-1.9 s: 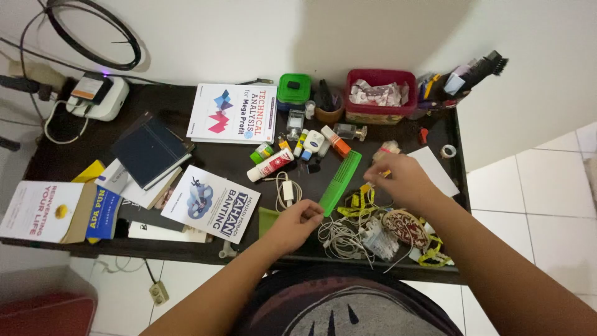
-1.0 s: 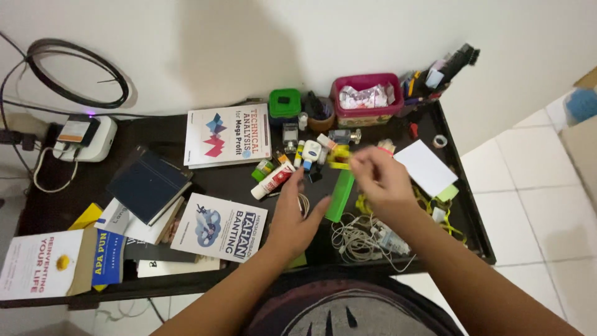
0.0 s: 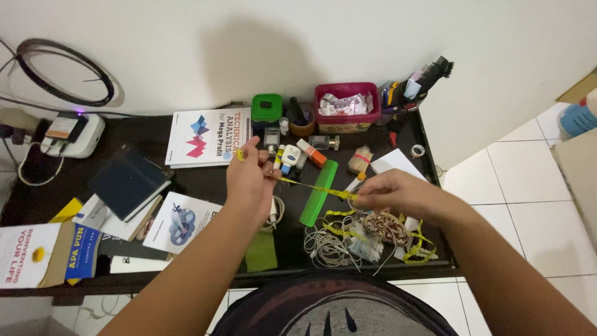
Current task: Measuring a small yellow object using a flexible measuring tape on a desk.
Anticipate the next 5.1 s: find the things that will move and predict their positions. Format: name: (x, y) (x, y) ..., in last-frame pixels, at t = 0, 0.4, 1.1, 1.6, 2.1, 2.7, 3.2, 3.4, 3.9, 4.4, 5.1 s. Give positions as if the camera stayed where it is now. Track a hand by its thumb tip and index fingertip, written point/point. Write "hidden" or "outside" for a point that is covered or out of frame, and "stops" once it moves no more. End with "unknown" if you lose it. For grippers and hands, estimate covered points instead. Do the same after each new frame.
yellow measuring tape: (326, 190) (312, 184) (324, 171) (316, 203) (336, 150) (344, 178) (327, 170) (329, 168) (335, 172) (325, 190) (349, 177)
left hand: (248, 145)/(259, 137) (261, 132)/(264, 139) (339, 181)/(319, 128) (324, 164)/(326, 168) (316, 162)/(320, 166) (327, 168)/(338, 165) (310, 174)/(316, 171) (306, 183)/(314, 179) (339, 170)/(343, 169) (330, 155)/(337, 155) (352, 161)/(356, 163)
right hand: (361, 203)/(361, 206) (404, 204)/(399, 195) (333, 166)/(326, 162) (328, 158)/(320, 142) (389, 123)/(384, 123) (333, 161)/(322, 163) (377, 159)/(378, 159) (376, 150)/(374, 145) (347, 161)/(343, 154) (345, 138)/(340, 129) (358, 152)/(358, 141)

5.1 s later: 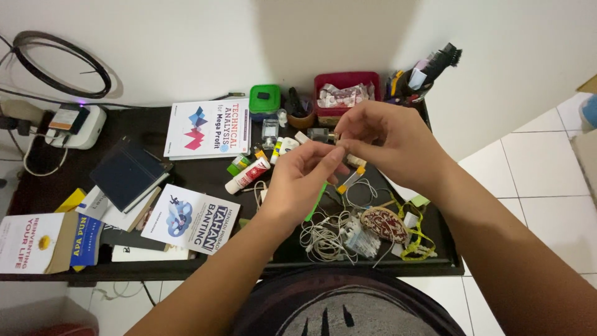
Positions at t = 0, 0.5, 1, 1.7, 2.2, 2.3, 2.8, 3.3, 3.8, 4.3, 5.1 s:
yellow measuring tape: (334, 171) (358, 185) (383, 172) (334, 184) (277, 200) (269, 203) (245, 199) (283, 200) (334, 203) (350, 200) (341, 196)
left hand: (338, 154)/(343, 156) (364, 156)/(370, 156) (374, 149)/(381, 149) (329, 159)/(345, 163) (268, 168)/(283, 171) (259, 168)/(276, 166) (234, 157)/(247, 146) (250, 161)/(259, 152) (287, 173)/(291, 168) (302, 170)/(298, 167) (290, 170)/(288, 167)
right hand: (342, 146)/(343, 134) (375, 151)/(369, 147) (389, 139)/(383, 139) (345, 157)/(335, 135) (277, 180)/(274, 138) (265, 179)/(263, 140) (250, 157)/(239, 154) (265, 162)/(261, 169) (300, 164)/(298, 168) (311, 165)/(308, 171) (302, 156)/(300, 168)

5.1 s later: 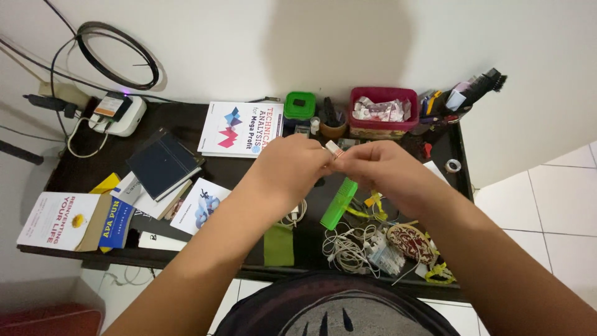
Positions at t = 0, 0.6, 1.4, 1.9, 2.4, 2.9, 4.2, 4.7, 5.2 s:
yellow measuring tape: (375, 203) (351, 208) (359, 209) (366, 205) (358, 208) (348, 207) (306, 227) (301, 229) (297, 210)
left hand: (328, 172)/(325, 169) (337, 161)/(337, 151) (326, 170)/(335, 165) (332, 166)/(355, 106) (330, 173)/(338, 130) (328, 174)/(326, 95) (267, 195)/(289, 127) (260, 204)/(281, 138) (292, 175)/(300, 165)
right hand: (340, 160)/(336, 171) (345, 153)/(339, 157) (341, 165)/(335, 170) (337, 169)/(331, 174) (340, 161)/(335, 167) (331, 170)/(328, 177) (271, 199)/(265, 200) (267, 207)/(268, 214) (298, 173)/(290, 177)

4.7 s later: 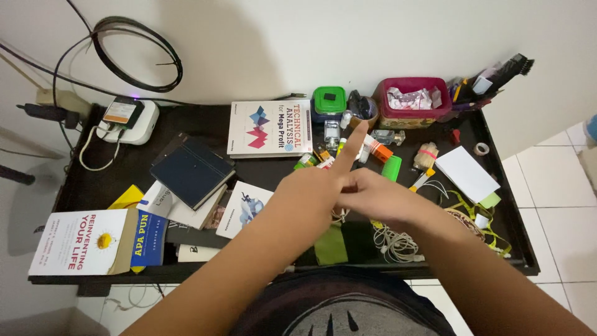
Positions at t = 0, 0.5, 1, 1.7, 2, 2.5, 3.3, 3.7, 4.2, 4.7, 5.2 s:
yellow measuring tape: (377, 224) (383, 205) (441, 202) (467, 203) (479, 206) (466, 196) (427, 203) (416, 180) (430, 194) (448, 186) (449, 190)
left hand: (329, 203)/(358, 132) (378, 169)/(382, 158) (413, 178)/(425, 143) (443, 172)/(479, 104) (438, 174)/(511, 112) (454, 166)/(453, 78) (401, 193)/(440, 113) (422, 145)/(411, 119) (409, 146)/(408, 135) (415, 169)/(403, 167) (431, 186)/(420, 168)
right hand: (329, 205)/(327, 213) (378, 167)/(368, 172) (413, 170)/(396, 172) (445, 167)/(436, 175) (437, 190)/(424, 187) (433, 167)/(425, 175) (396, 187)/(387, 190) (419, 131)/(393, 133) (416, 137)/(407, 150) (444, 151)/(423, 138) (486, 157)/(430, 139)

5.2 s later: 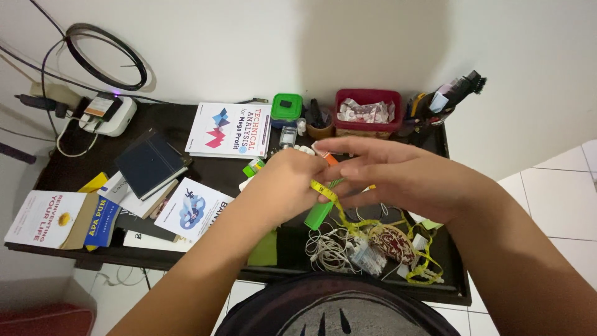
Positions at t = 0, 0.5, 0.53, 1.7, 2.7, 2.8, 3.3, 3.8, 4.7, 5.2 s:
yellow measuring tape: (334, 200) (327, 138) (331, 132) (300, 77) (347, 90) (342, 87) (338, 113) (301, 98) (283, 94) (290, 95)
left hand: (328, 195)/(320, 177) (298, 130)/(297, 108) (297, 131)/(295, 108) (310, 104)/(294, 72) (335, 118)/(336, 92) (329, 111)/(330, 87) (328, 125)/(325, 114) (313, 101)/(310, 90) (313, 82)/(312, 77) (313, 84)/(316, 87)
right hand: (347, 169)/(316, 149) (334, 166)/(324, 177) (338, 151)/(321, 167) (316, 71)/(325, 62) (368, 84)/(358, 117) (363, 76)/(346, 91) (368, 86)/(359, 101) (354, 102)/(340, 107) (355, 55)/(334, 77) (369, 49)/(349, 59)

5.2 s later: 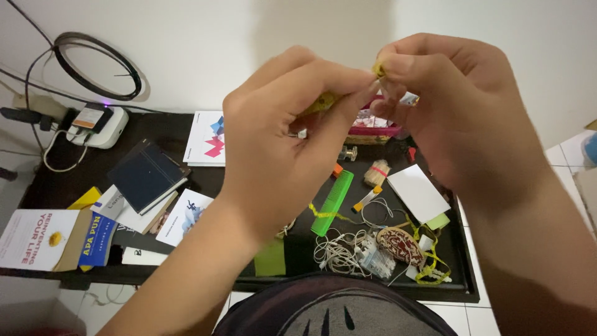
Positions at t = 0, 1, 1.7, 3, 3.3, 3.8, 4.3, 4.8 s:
yellow measuring tape: (328, 101) (318, 92) (324, 95) (330, 169) (337, 186) (320, 177) (312, 201) (318, 124)
left hand: (359, 89)/(364, 92) (351, 83)/(342, 81) (360, 86)/(354, 81) (363, 99)/(359, 85) (383, 139)/(382, 117) (356, 116)/(352, 104) (340, 109)/(338, 108) (356, 121)/(344, 107)
right hand: (406, 56)/(383, 65) (380, 79)/(362, 86) (410, 56)/(386, 68) (399, 73)/(382, 92) (392, 120)/(383, 128) (376, 96)/(359, 103) (363, 100)/(360, 100) (380, 100)/(365, 114)

